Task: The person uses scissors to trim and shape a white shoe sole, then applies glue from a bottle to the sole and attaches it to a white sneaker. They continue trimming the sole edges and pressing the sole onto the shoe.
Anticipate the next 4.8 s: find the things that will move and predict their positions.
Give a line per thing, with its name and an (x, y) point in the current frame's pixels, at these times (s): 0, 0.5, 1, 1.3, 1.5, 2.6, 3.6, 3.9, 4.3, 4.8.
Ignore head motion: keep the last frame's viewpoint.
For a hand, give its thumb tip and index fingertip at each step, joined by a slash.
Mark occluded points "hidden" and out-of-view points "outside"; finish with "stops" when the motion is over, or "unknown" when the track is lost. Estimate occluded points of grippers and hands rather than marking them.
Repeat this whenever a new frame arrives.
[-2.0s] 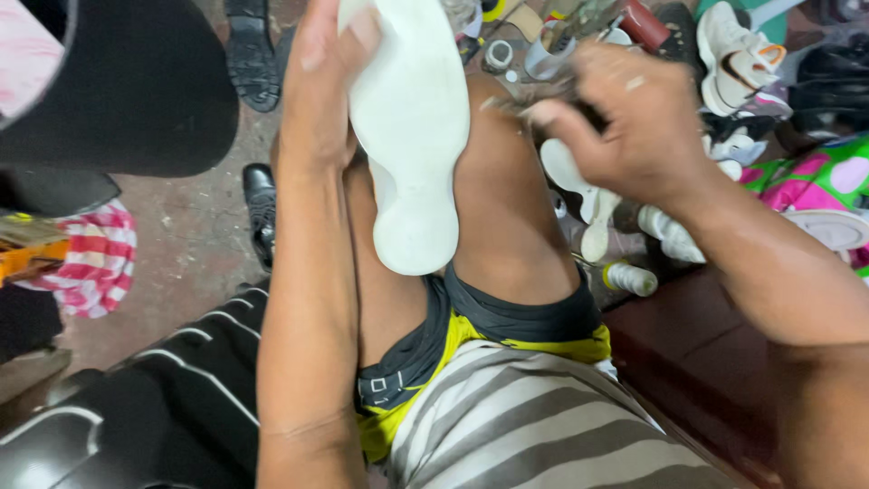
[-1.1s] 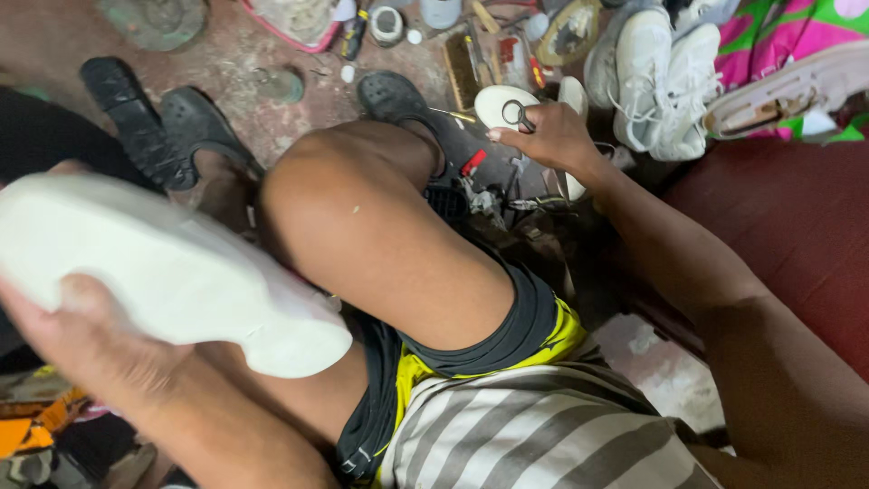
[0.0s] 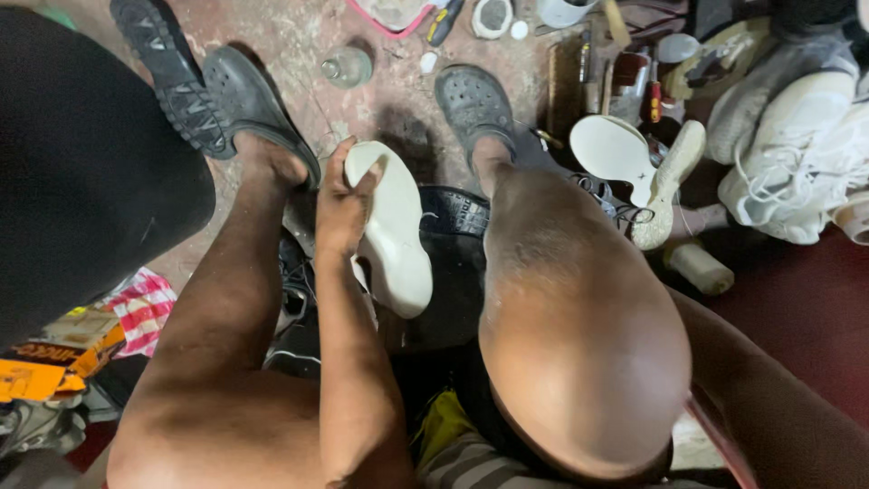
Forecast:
white sneaker with black swoosh: (391, 228) (401, 189) (396, 165) (389, 135) stops
small white rag: hidden hidden (569, 147) (536, 124) (526, 134) (497, 104) (431, 66) (438, 78) (426, 71) (499, 82)
clear glass bottle: (348, 65) (348, 65) (348, 65) (348, 65) (348, 65) (348, 65) (419, 111) (422, 131) (414, 121) (335, 59)
left hand: (380, 168)/(358, 141) (404, 153)/(372, 125) (402, 142)/(373, 126) (529, 123)/(520, 113) (532, 119)/(534, 117) (360, 102)/(318, 81) (436, 134)/(416, 99) (442, 146)/(411, 111) (436, 140)/(408, 99) (364, 62)/(320, 33)
right hand: (571, 204)/(581, 195) (565, 186)/(565, 190) (564, 146)/(567, 153) (524, 135)/(530, 129) (526, 131)/(536, 108) (490, 93)/(489, 92) (437, 71)/(430, 60) (437, 77)/(435, 69) (434, 71)/(422, 59) (500, 70)/(489, 70)

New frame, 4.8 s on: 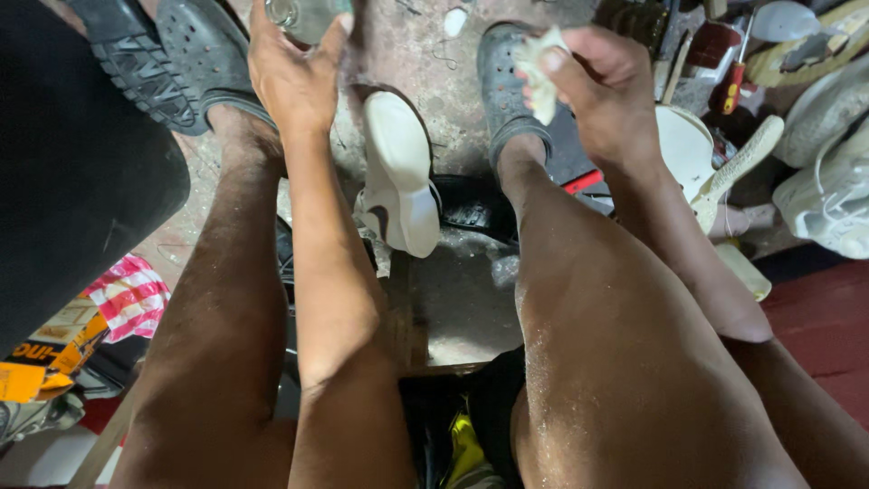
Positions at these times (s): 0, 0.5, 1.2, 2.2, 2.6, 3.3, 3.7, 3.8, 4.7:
white sneaker with black swoosh: (398, 174) (398, 174) (417, 393) outside outside outside outside outside outside
small white rag: (540, 73) (593, 119) outside outside outside outside outside outside outside
clear glass bottle: (307, 16) (310, 20) (295, 56) stops
left hand: (348, 22)/outside (351, 57)/(272, 20) (388, 342)/(312, 243) outside outside unknown
right hand: (545, 57)/(527, 54) (602, 99)/(590, 104) outside outside outside unknown

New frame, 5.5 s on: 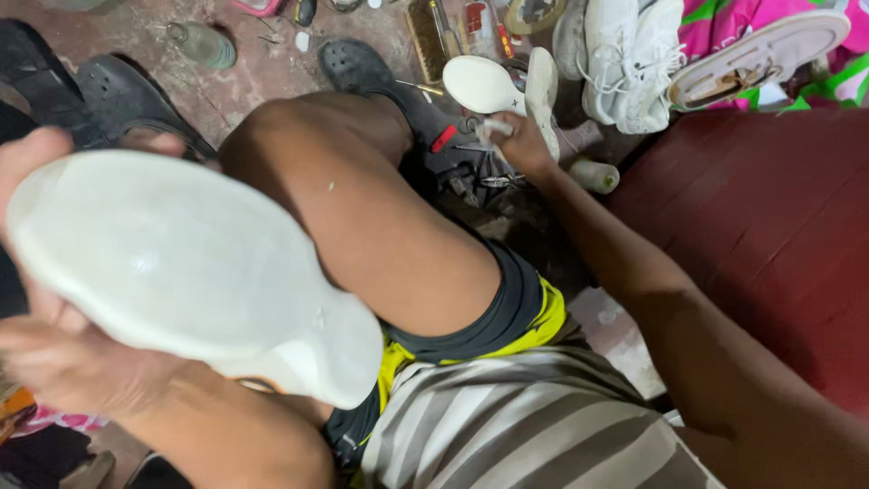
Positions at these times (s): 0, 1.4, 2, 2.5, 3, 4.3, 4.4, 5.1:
white sneaker with black swoosh: (197, 265) (380, 297) (340, 417) (333, 423) (330, 424) (335, 412) stops
dark metal scissors: hidden hidden outside (320, 295) (288, 308) (280, 308) (285, 311) (287, 312)
left hand: (33, 331)/(73, 168) (203, 223)/(202, 181) (192, 358)/(272, 302) (202, 347)/(261, 324) (202, 347)/(262, 326) (216, 336)/(267, 323) stops

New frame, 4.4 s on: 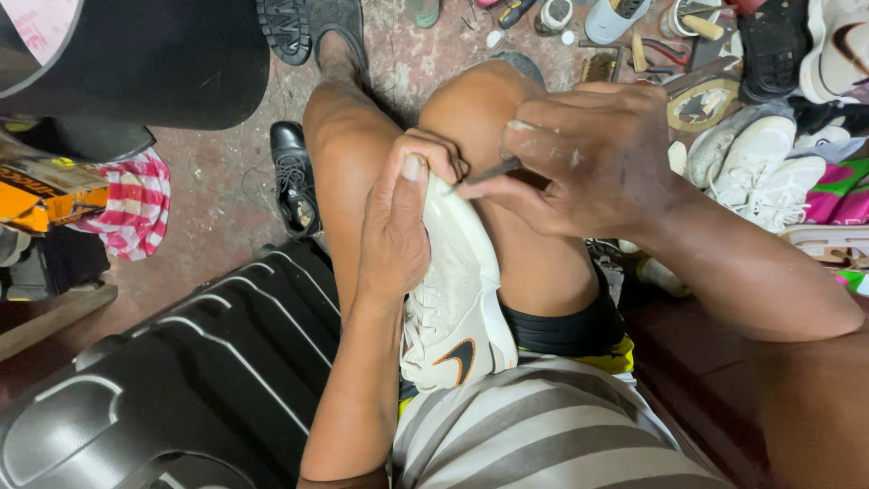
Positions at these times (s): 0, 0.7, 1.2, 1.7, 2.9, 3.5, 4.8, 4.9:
dark metal scissors: (492, 171) (502, 171) (502, 203) (503, 171) (502, 185) (514, 213) (524, 249) (526, 244)
right hand: (474, 204)/(530, 157) (475, 196)/(533, 152) (490, 217)/(531, 178) (473, 210)/(525, 140) (479, 221)/(535, 171) (490, 231)/(558, 196) (485, 254)/(547, 232) (487, 251)/(553, 229)

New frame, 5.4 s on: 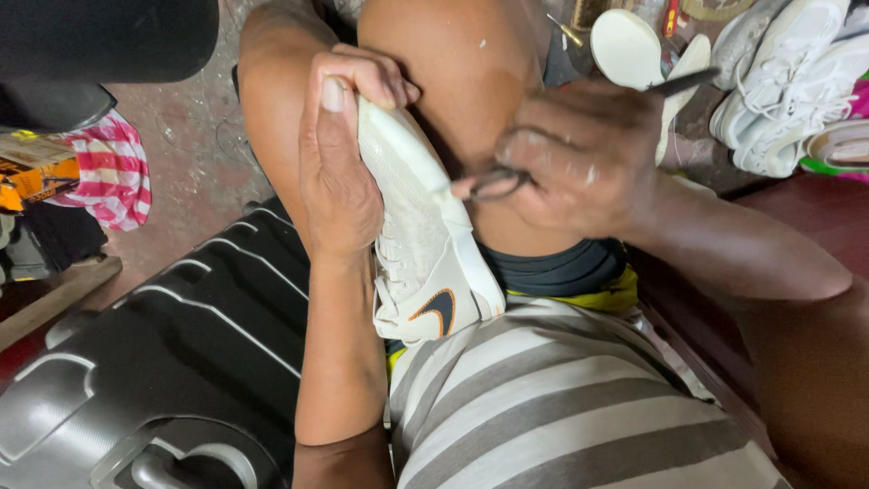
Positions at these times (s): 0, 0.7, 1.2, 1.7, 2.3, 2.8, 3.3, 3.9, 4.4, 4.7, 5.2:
dark metal scissors: (496, 183) (484, 187) (495, 208) (489, 205) (487, 162) (490, 197) (490, 209) (442, 85) (448, 95) (449, 123) (445, 126)
left hand: (333, 85)/(384, 112) (325, 88)/(381, 110) (326, 85)/(382, 107) (317, 84)/(376, 105) (328, 85)/(385, 108) (330, 87)/(388, 110) (317, 96)/(379, 108) (334, 76)/(392, 104) (333, 70)/(391, 96) (333, 77)/(390, 102) (326, 88)/(385, 113)
right hand: (460, 200)/(519, 165) (457, 200)/(515, 164) (457, 215)/(520, 186) (463, 210)/(521, 186) (465, 174)/(530, 144) (472, 204)/(528, 175) (458, 218)/(511, 182) (428, 126)/(490, 68) (439, 133)/(502, 69) (444, 151)/(498, 91) (445, 142)/(482, 81)

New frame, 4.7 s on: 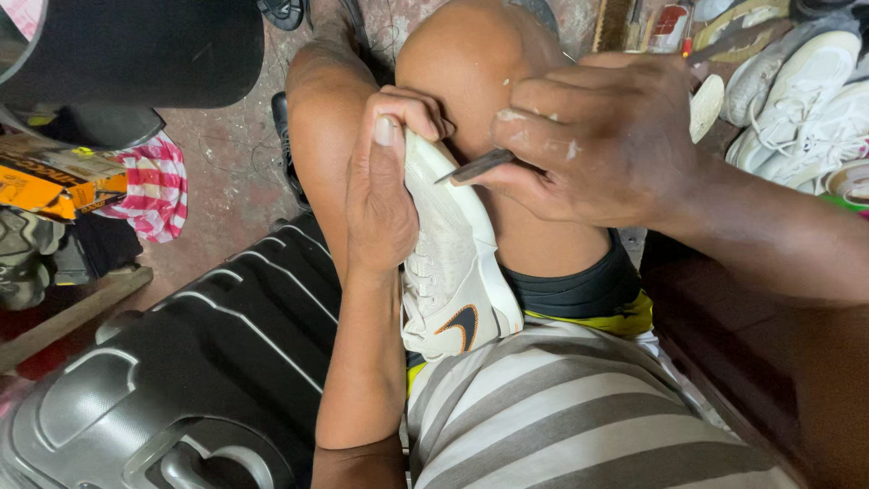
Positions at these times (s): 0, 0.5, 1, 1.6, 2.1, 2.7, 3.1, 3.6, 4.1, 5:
dark metal scissors: (482, 166) (479, 169) (480, 182) (502, 200) (487, 174) (504, 227) (475, 153) (485, 176) (481, 166) (483, 156)
left hand: (380, 124)/(428, 143) (375, 135)/(423, 153) (347, 163)/(445, 176) (399, 132)/(445, 157) (401, 128)/(443, 154) (391, 123)/(437, 146) (400, 123)/(443, 143) stops
right hand: (476, 190)/(529, 140) (478, 183)/(515, 132) (494, 202)/(516, 146) (512, 202)/(538, 167) (507, 187)/(516, 138) (518, 223)/(550, 201) (484, 169)/(532, 126) (496, 191)/(501, 135) (501, 183)/(512, 130) (494, 165)/(522, 120)

